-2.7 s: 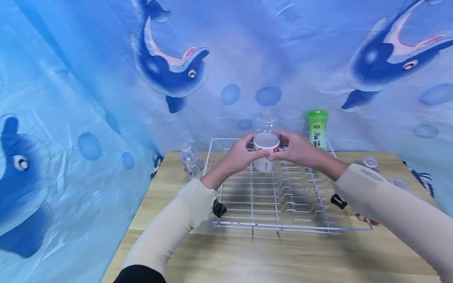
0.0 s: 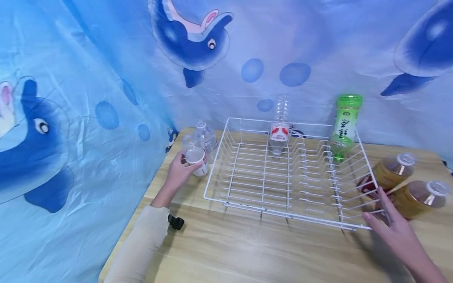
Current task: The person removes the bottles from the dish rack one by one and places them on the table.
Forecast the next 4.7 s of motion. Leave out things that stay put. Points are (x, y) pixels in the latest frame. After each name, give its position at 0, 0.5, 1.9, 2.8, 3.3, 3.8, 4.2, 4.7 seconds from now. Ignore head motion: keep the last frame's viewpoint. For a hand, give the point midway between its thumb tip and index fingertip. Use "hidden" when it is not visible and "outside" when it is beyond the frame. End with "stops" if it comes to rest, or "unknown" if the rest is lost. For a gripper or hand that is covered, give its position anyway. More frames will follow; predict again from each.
clear plastic bottle with white label: (195, 157) (195, 157) (190, 144) stops
left hand: (189, 158) (189, 158) (230, 139) (267, 118) (277, 117) (278, 118) (279, 116) (280, 115)

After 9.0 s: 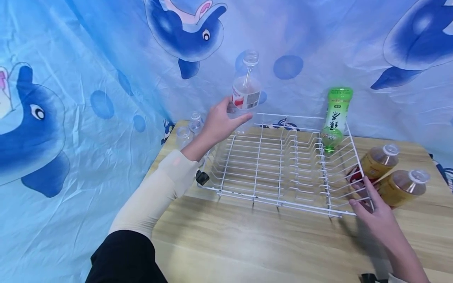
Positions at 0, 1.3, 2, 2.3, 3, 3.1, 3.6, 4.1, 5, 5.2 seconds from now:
clear water bottle with red and white label: (246, 96) (232, 120) (241, 129) (245, 131) (265, 137) (267, 138) (275, 142) (280, 143) (320, 147) (341, 149)
left hand: (241, 106) (230, 131) (238, 141) (242, 143) (260, 149) (262, 150) (269, 153) (275, 154) (231, 163) (226, 164)
right hand: (359, 189) (353, 187) (322, 165) (311, 158) (282, 156) (278, 157) (268, 158) (270, 159) (307, 162) (325, 165)

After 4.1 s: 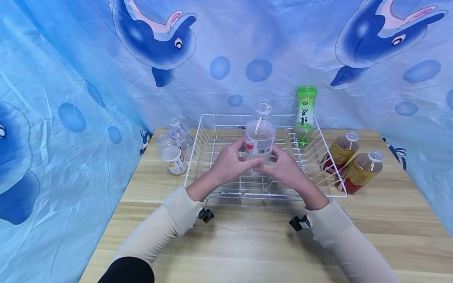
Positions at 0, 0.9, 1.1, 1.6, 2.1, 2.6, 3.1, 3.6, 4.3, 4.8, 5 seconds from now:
clear water bottle with red and white label: (260, 140) (294, 139) (313, 139) (357, 150) (387, 165) (379, 180) (373, 185) (371, 189) (364, 187) stops
left hand: (256, 151) (215, 165) (210, 166) (203, 168) unknown
right hand: (252, 156) (285, 155) (301, 156) (343, 164) (368, 177) (361, 190) (356, 198) (355, 203) (394, 179) (368, 132) (346, 122)

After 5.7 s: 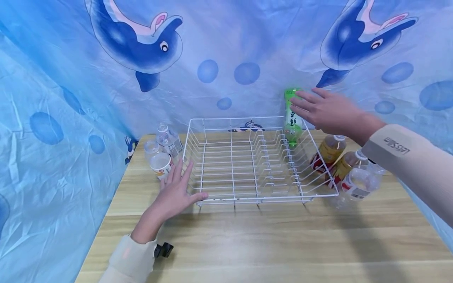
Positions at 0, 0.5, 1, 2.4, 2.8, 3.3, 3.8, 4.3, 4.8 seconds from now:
green tea bottle: (293, 118) (293, 118) (293, 117) (293, 118) (294, 117) (298, 110) (301, 103) (305, 103) (306, 107)
right hand: (302, 115) (294, 114) (293, 113) (292, 124) (293, 123) (295, 117) (299, 110) (302, 110) (302, 113)

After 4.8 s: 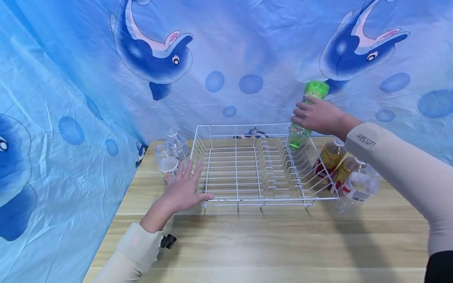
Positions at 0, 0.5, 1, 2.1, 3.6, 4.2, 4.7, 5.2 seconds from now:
green tea bottle: (306, 114) (301, 122) (297, 128) (283, 127) (274, 130) (270, 132) (266, 134) (270, 127)
right hand: (302, 119) (296, 125) (289, 130) (278, 130) (266, 131) (261, 132) (258, 133) (261, 126)

